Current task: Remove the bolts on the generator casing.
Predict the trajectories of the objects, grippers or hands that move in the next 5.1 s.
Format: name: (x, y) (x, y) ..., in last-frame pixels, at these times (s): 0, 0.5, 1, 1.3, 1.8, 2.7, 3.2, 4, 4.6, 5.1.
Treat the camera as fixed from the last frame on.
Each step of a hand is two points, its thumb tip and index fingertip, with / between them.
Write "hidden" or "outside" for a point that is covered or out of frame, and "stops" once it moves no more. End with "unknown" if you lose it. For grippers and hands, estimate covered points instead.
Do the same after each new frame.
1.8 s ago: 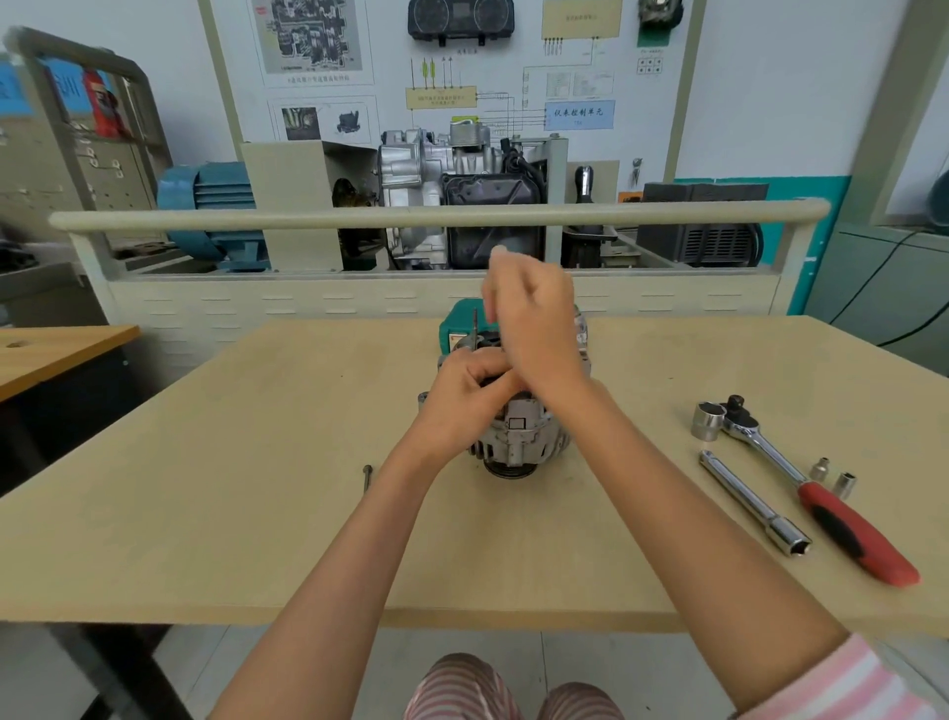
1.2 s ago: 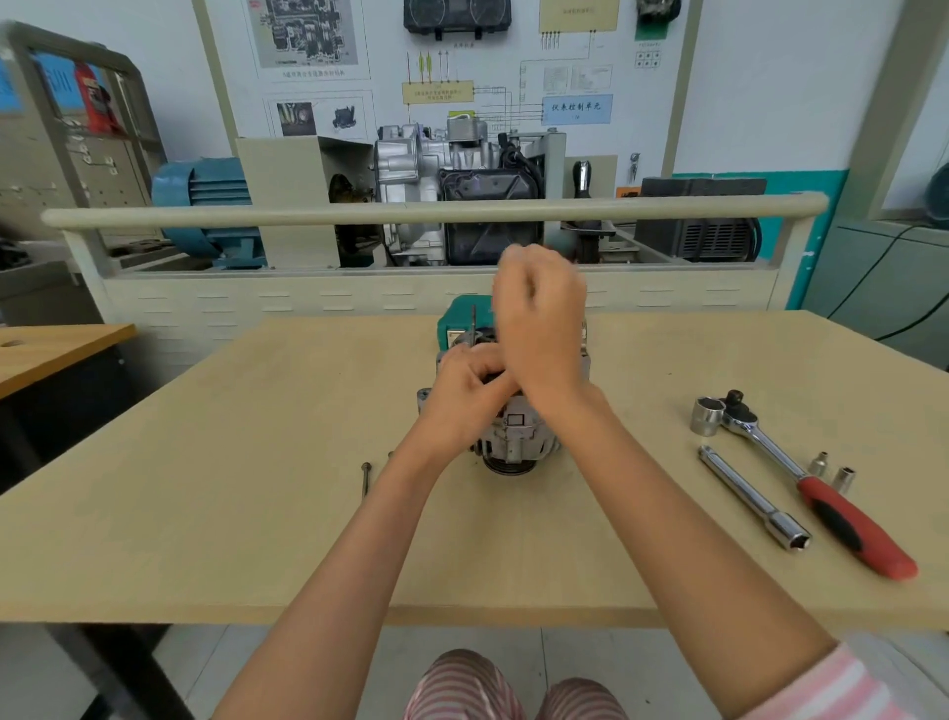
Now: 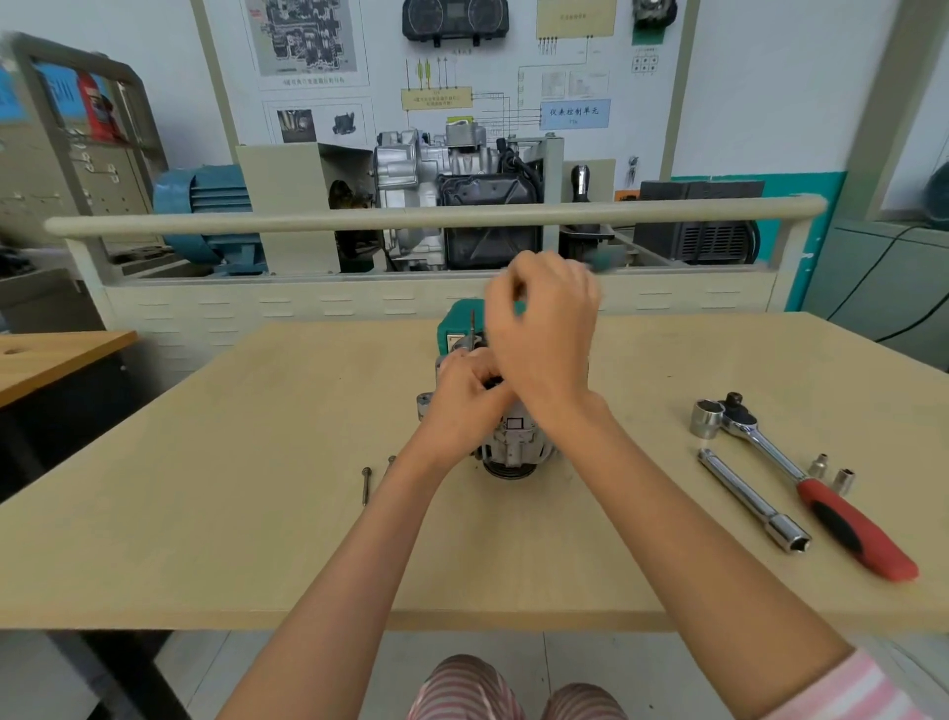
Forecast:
green-handled ratchet wrench with socket: (571, 270) (507, 278) (503, 279) (627, 283) (613, 282) (587, 281) (609, 276) (532, 291) (533, 293) (577, 277)
left hand: (527, 375)/(511, 398) (537, 367)/(545, 391) (540, 360)/(535, 395) (519, 380)/(513, 404) (530, 370)/(539, 403) (538, 366)/(548, 402) (523, 381)/(529, 408) (546, 363)/(550, 393) (544, 361)/(525, 398) (533, 371)/(528, 401)
right hand: (509, 268)/(508, 309) (531, 238)/(529, 293) (550, 235)/(569, 285) (514, 271)/(511, 304) (530, 257)/(518, 306) (522, 255)/(531, 303) (518, 266)/(511, 304) (534, 232)/(522, 302) (526, 236)/(534, 296) (516, 251)/(519, 304)

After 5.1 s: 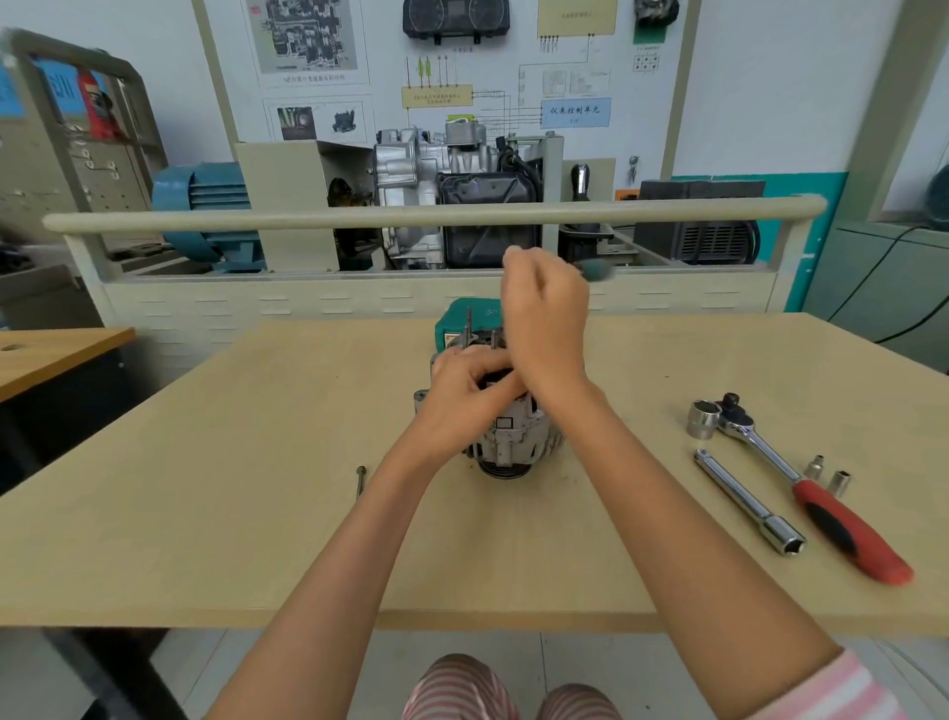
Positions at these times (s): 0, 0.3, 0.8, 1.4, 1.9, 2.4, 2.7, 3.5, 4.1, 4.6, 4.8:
green-handled ratchet wrench with socket: (571, 276) (527, 286) (488, 275) (488, 272) (493, 277) (520, 296) (610, 278) (564, 319) (566, 336) (575, 345) (573, 345)
long steel bolt: hidden hidden hidden hidden hidden hidden hidden (530, 376) (391, 366) (350, 480) hidden
left hand: (528, 370)/(521, 401) (528, 367)/(523, 402) (533, 364)/(512, 400) (533, 366)/(522, 400) (530, 358)/(549, 366) (535, 358)/(543, 374) (525, 367)/(532, 383) (528, 383)/(538, 369) (392, 342)/(401, 341) (351, 446)/(352, 461) (393, 446)/(354, 449)
right hand: (509, 250)/(513, 303) (521, 247)/(504, 303) (523, 237)/(523, 293) (520, 237)/(521, 295) (533, 233)/(551, 285) (503, 241)/(526, 296) (496, 279)/(501, 290) (550, 304)/(546, 276) (546, 314)/(530, 300) stops

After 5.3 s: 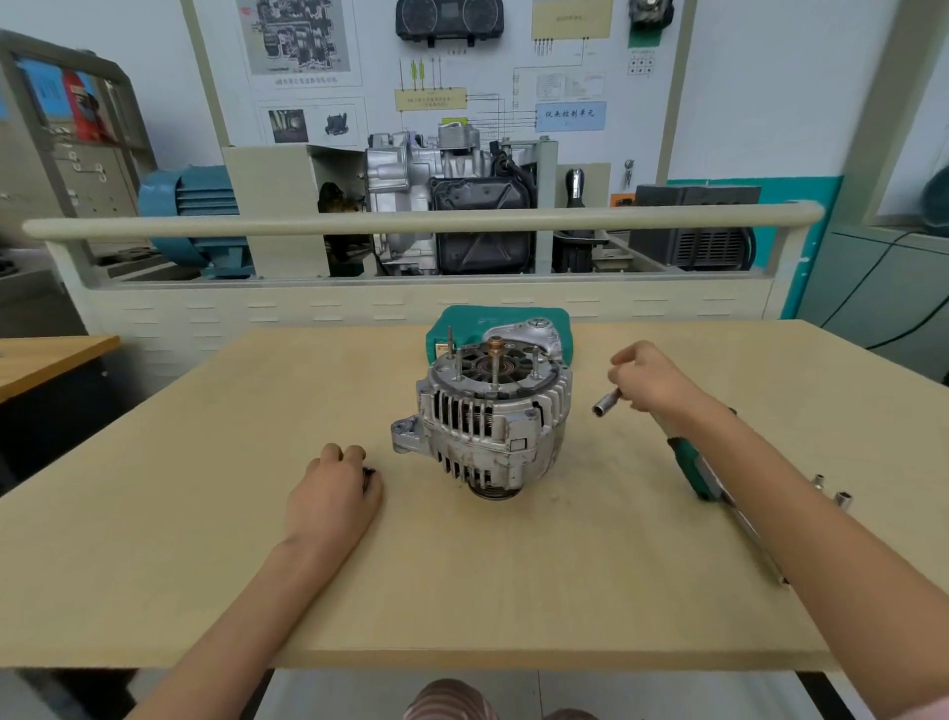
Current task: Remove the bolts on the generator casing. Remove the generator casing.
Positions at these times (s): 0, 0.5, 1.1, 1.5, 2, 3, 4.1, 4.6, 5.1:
green-handled ratchet wrench with socket: (667, 435) (687, 469) (672, 456) stops
slotted silver generator casing: (495, 395) (495, 395) (495, 395) (493, 394) (493, 391) (499, 262) (404, 346) (386, 376) (390, 366)
left hand: (371, 462)/(360, 454) (372, 461)/(361, 453) (447, 394)/(433, 340) (470, 417)/(440, 359) (480, 424)/(468, 356) (489, 243)/(430, 234) (373, 360)/(377, 361) (373, 378)/(377, 389) (379, 382)/(375, 385)
right hand: (615, 372)/(604, 371) (604, 454)/(606, 429) (563, 359)/(555, 337) (503, 427)/(537, 335) (508, 427)/(536, 331) (534, 239)/(536, 233) (487, 323)/(484, 332) (527, 358)/(513, 365) (612, 404)/(628, 413)

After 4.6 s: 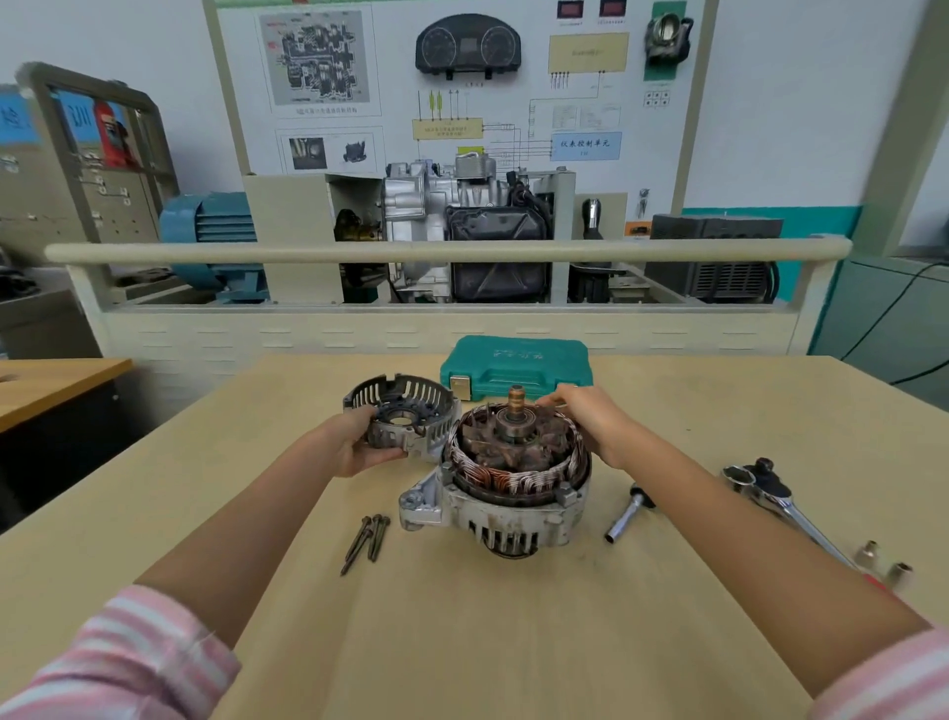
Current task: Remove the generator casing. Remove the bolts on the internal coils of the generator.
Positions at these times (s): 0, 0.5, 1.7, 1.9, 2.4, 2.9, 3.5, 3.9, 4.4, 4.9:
green-handled ratchet wrench with socket: (641, 502) (703, 518) (672, 523) (690, 523) (699, 501) (588, 421) (620, 390) (577, 392) (650, 406) (561, 393)
generator body with copper coils: (512, 477) (512, 477) (515, 476) (517, 476) (519, 478) (523, 485) (522, 496) stops
left hand: (387, 416)/(390, 426) (393, 420)/(388, 422) (464, 449)/(468, 406) (470, 454)/(466, 415) (488, 469)/(463, 409) (494, 461)/(476, 414) (509, 477)/(508, 429) (526, 470)/(542, 447) (551, 473)/(563, 462) (530, 472)/(562, 470)
right hand: (549, 400)/(533, 407) (638, 450)/(656, 461) (635, 463)/(650, 492) (645, 438)/(653, 488) (635, 417)/(656, 425) (559, 377)/(588, 410) (487, 383)/(515, 393) (488, 398)/(527, 409) (509, 377)/(529, 394) (474, 407)/(506, 419)

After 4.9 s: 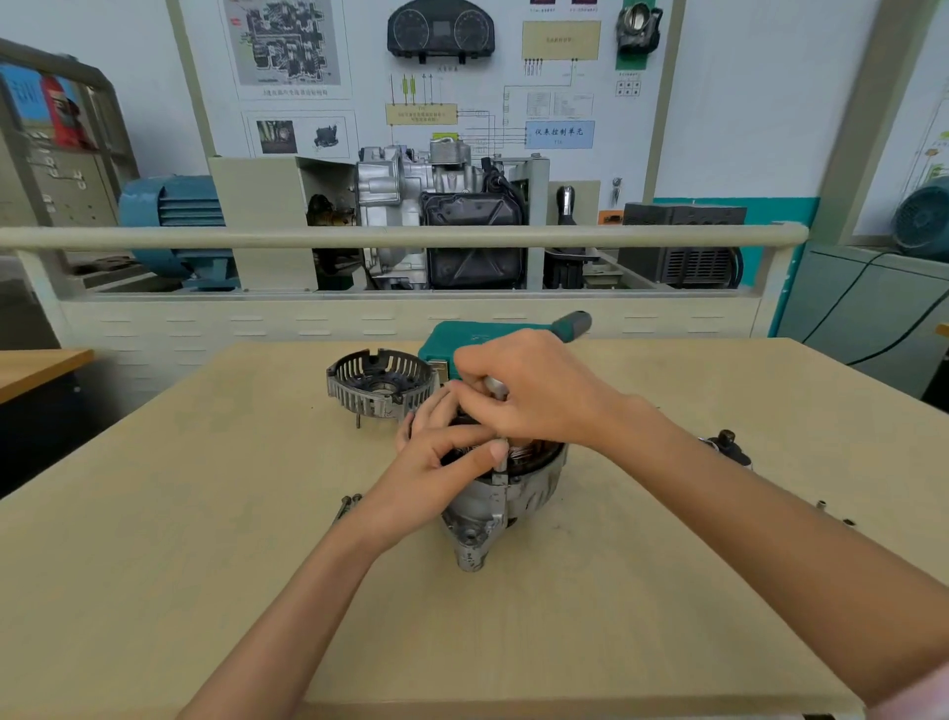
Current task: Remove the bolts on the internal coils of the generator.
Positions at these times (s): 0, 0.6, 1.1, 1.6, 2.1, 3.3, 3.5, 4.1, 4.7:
green-handled ratchet wrench with socket: (534, 361) (598, 369) (532, 369) (539, 363) (624, 394) (545, 363) (600, 365) (545, 360) (566, 356)
left hand: (507, 441)/(536, 437) (515, 442)/(522, 428) (512, 434)/(515, 435) (511, 439)/(505, 438) (518, 437)/(523, 417) (519, 444)/(525, 428) (522, 443)/(520, 418) (519, 438)/(526, 431) (520, 438)/(531, 438)
right hand: (451, 380)/(482, 390) (475, 344)/(492, 361) (455, 371)/(493, 383) (453, 375)/(492, 386) (495, 346)/(513, 379) (450, 367)/(494, 389) (472, 350)/(507, 380) (455, 373)/(497, 390) (456, 366)/(493, 385)

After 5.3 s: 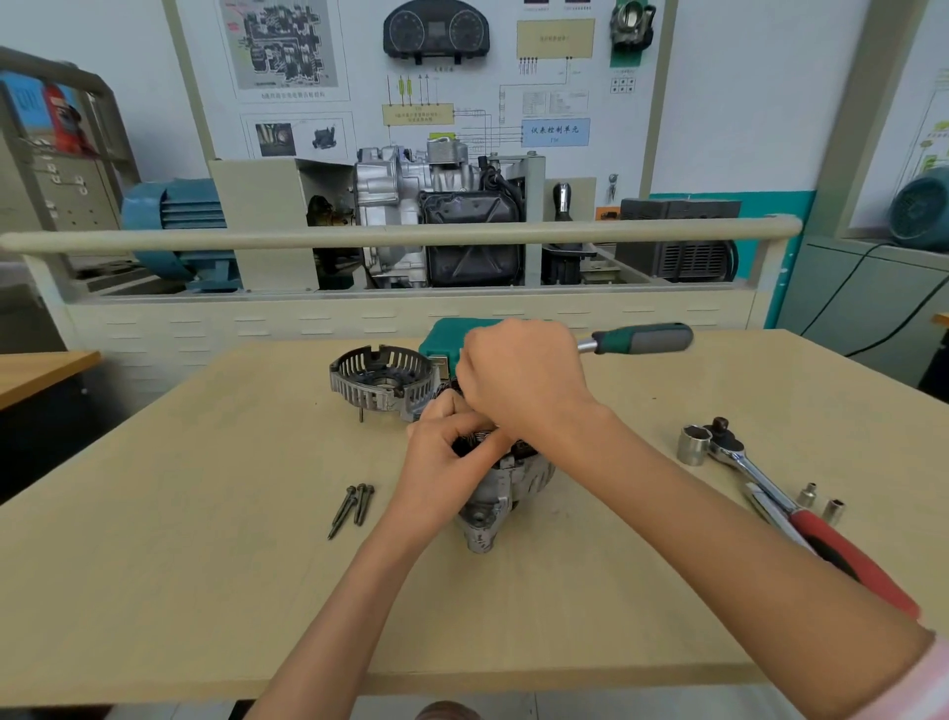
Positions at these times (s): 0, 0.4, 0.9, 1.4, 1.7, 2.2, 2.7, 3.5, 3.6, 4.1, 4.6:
green-handled ratchet wrench with socket: (590, 346) (577, 343) (564, 340) (585, 343) (562, 339) (552, 334) (600, 351) (597, 341) (597, 341) (598, 345) (601, 350)
right hand: (469, 344)/(491, 368) (456, 344)/(489, 368) (439, 356)/(462, 353) (453, 345)/(486, 360) (451, 344)/(488, 364) (449, 355)/(485, 369) (482, 342)/(492, 352) stops

